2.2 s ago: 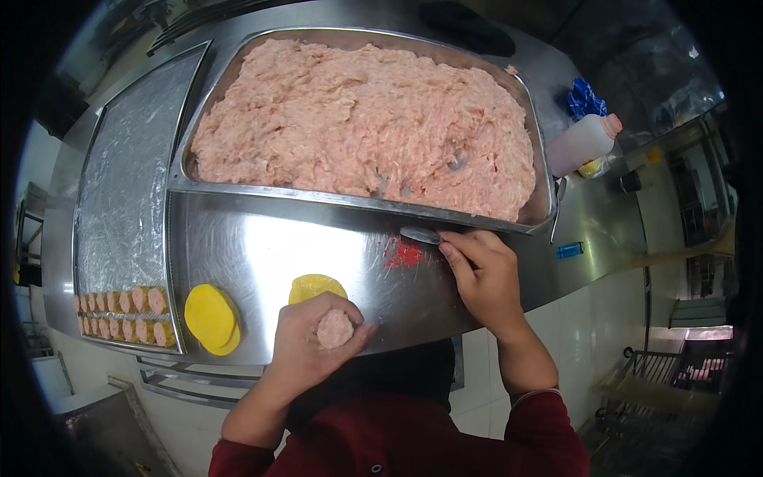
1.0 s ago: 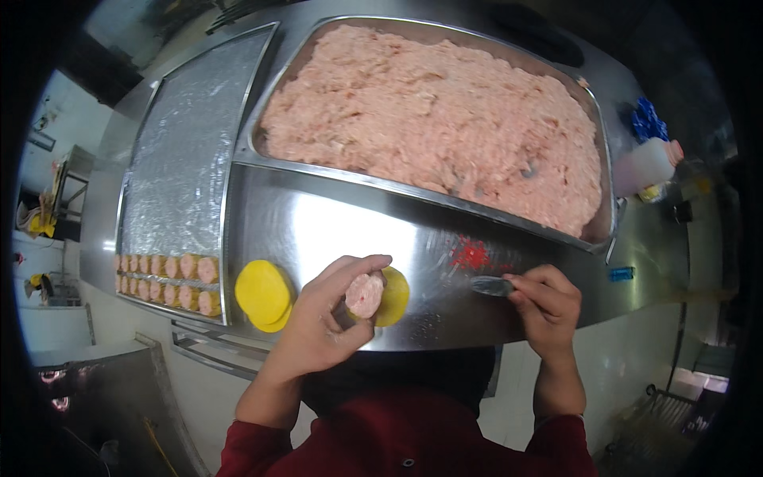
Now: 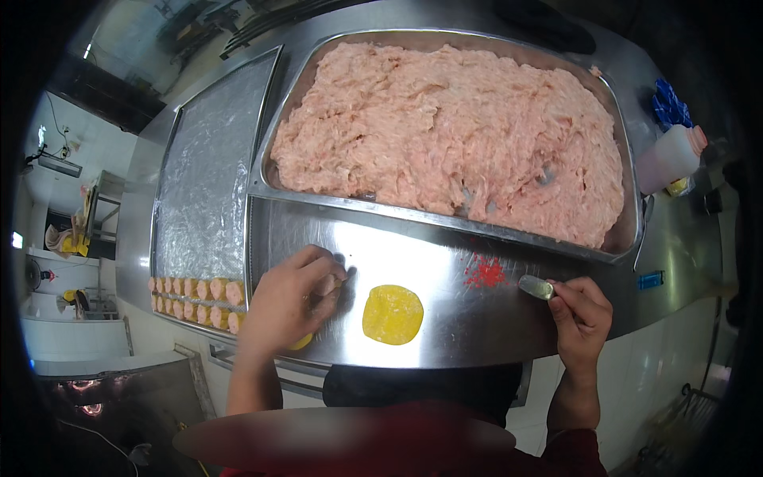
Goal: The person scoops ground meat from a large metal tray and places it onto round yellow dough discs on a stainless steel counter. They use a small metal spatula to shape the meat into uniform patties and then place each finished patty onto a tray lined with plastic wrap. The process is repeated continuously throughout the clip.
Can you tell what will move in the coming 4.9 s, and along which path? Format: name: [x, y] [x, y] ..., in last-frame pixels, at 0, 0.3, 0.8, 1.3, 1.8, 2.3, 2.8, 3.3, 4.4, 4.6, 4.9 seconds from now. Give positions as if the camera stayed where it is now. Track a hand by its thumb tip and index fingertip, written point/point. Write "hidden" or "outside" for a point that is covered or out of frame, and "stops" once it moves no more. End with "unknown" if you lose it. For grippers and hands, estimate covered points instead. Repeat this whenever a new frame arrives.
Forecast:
small metal spatula: [539, 289] [542, 287] [553, 278] [575, 248] [577, 243] [577, 252] [574, 253] [571, 253] [549, 273] [547, 274] [540, 276]
meat dumpling in yellow wrapper: [333, 283] [331, 281] [345, 280] [168, 265] [162, 251] [250, 243] [256, 250] [260, 253] [235, 261] stops
yellow dough disc for a meat dumpling: [392, 315] [392, 315] [392, 315] [392, 315] [392, 315] [392, 315] [392, 315] [392, 315] [392, 315] [409, 305] [403, 312]
left hand: [339, 301]/[343, 272] [332, 301]/[338, 266] [345, 296]/[344, 270] [174, 277]/[165, 258] [167, 259]/[162, 246] [245, 259]/[249, 238] [250, 264]/[253, 228] [254, 270]/[259, 241] [402, 353]/[410, 332] [422, 338]/[422, 320] [413, 333]/[412, 320]
right hand: [545, 299]/[551, 281] [548, 299]/[552, 281] [560, 292]/[561, 276] [579, 268]/[582, 256] [580, 263]/[585, 253] [580, 268]/[585, 259] [578, 270]/[582, 262] [576, 270]/[580, 260] [554, 288]/[561, 271] [553, 290]/[557, 272] [548, 291]/[552, 275]

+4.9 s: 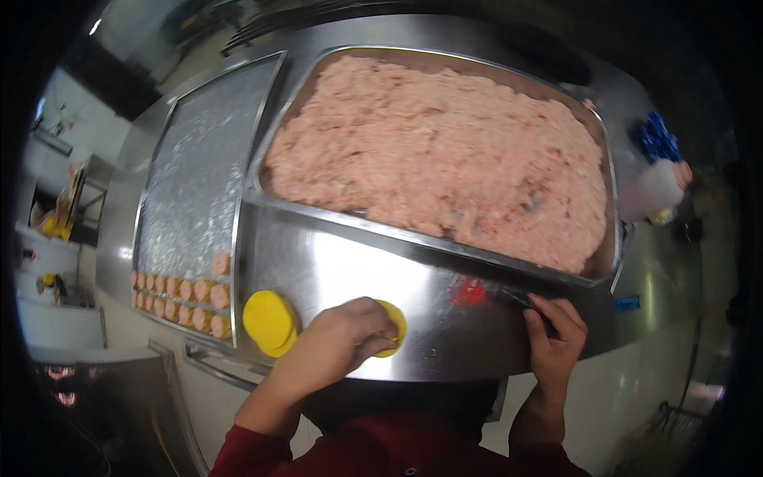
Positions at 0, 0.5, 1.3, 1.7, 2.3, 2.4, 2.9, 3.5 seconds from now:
small metal spatula: [520, 297] [416, 353] [413, 347] [458, 333] [448, 105] [450, 115] [462, 171] [470, 273]
yellow dough disc for a meat dumpling: [386, 326] [385, 324] [368, 322] [389, 299] [449, 279] [448, 278] [449, 276] [429, 293]
left hand: [395, 346]/[394, 334] [381, 339]/[386, 333] [345, 307]/[345, 302] [355, 282]/[367, 274] [435, 237]/[441, 247] [435, 236]/[443, 245] [439, 240]/[446, 246] [390, 271]/[428, 247]
right hand: [527, 312]/[532, 297] [447, 362]/[437, 347] [441, 355]/[430, 345] [483, 334]/[479, 324] [472, 112]/[460, 103] [472, 120]/[459, 113] [472, 170]/[466, 164] [472, 297]/[466, 265]

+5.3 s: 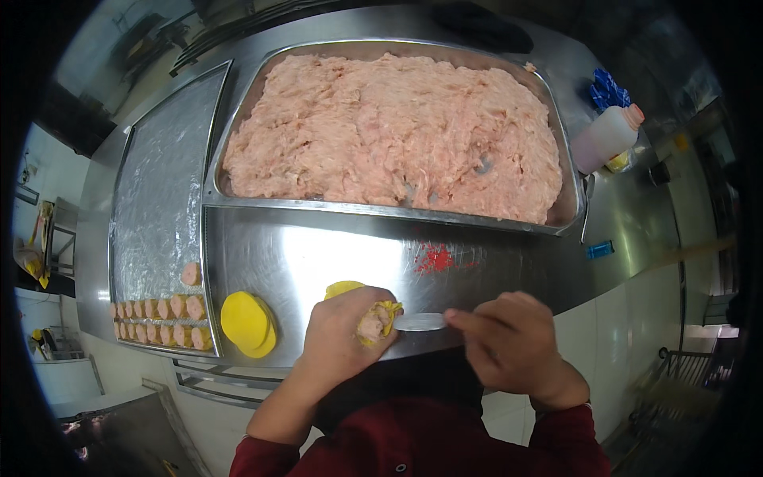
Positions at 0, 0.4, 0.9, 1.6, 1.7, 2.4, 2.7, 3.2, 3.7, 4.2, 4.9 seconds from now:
small metal spatula: [426, 321] [403, 345] [421, 353] [423, 346] [418, 350] [403, 341] [402, 334] [433, 343] [404, 337] [427, 328] [421, 329]
yellow dough disc for a meat dumpling: [377, 323] [398, 353] [388, 334] [392, 338] [393, 343] [398, 351] [394, 344] [394, 336] [398, 349] [398, 339] [397, 337]
left hand: [400, 331]/[391, 310] [416, 349]/[420, 321] [418, 338]/[414, 320] [422, 348]/[417, 327] [419, 352]/[414, 334] [423, 349]/[413, 340] [419, 343]/[410, 334] [420, 346]/[415, 325] [425, 347]/[412, 336] [429, 345]/[421, 318] [425, 344]/[413, 332]
right hand: [468, 336]/[452, 315] [426, 331]/[458, 323] [428, 349]/[463, 332] [434, 338]/[463, 324] [430, 341]/[460, 326] [423, 331]/[449, 320] [424, 322]/[448, 316] [440, 335]/[466, 324] [428, 323]/[449, 320] [435, 321]/[452, 320] [428, 321]/[444, 323]

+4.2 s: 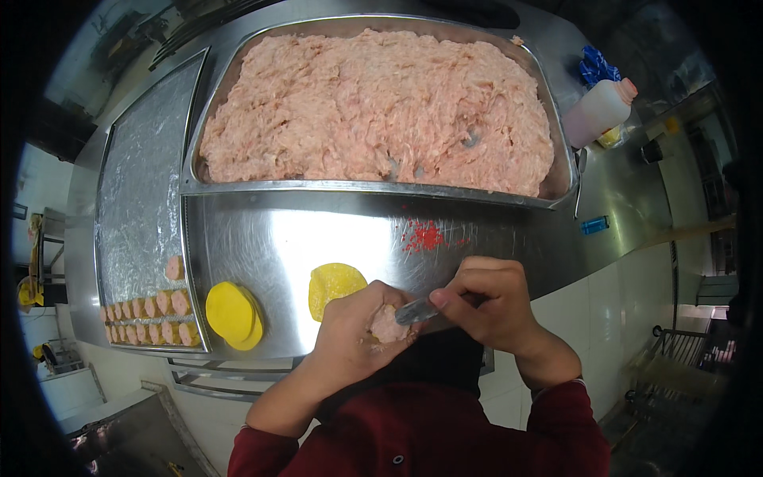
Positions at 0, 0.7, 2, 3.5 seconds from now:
small metal spatula: [418, 310] [412, 311] [420, 319] [456, 225]
yellow dough disc for a meat dumpling: [389, 323] [388, 321] [381, 325] [368, 318]
left hand: [421, 328]/[412, 299] [417, 327]/[404, 315] [421, 329]/[404, 312] [405, 318]/[386, 311]
right hand: [427, 303]/[445, 301] [420, 303]/[436, 304] [425, 310]/[444, 304] [478, 236]/[473, 219]

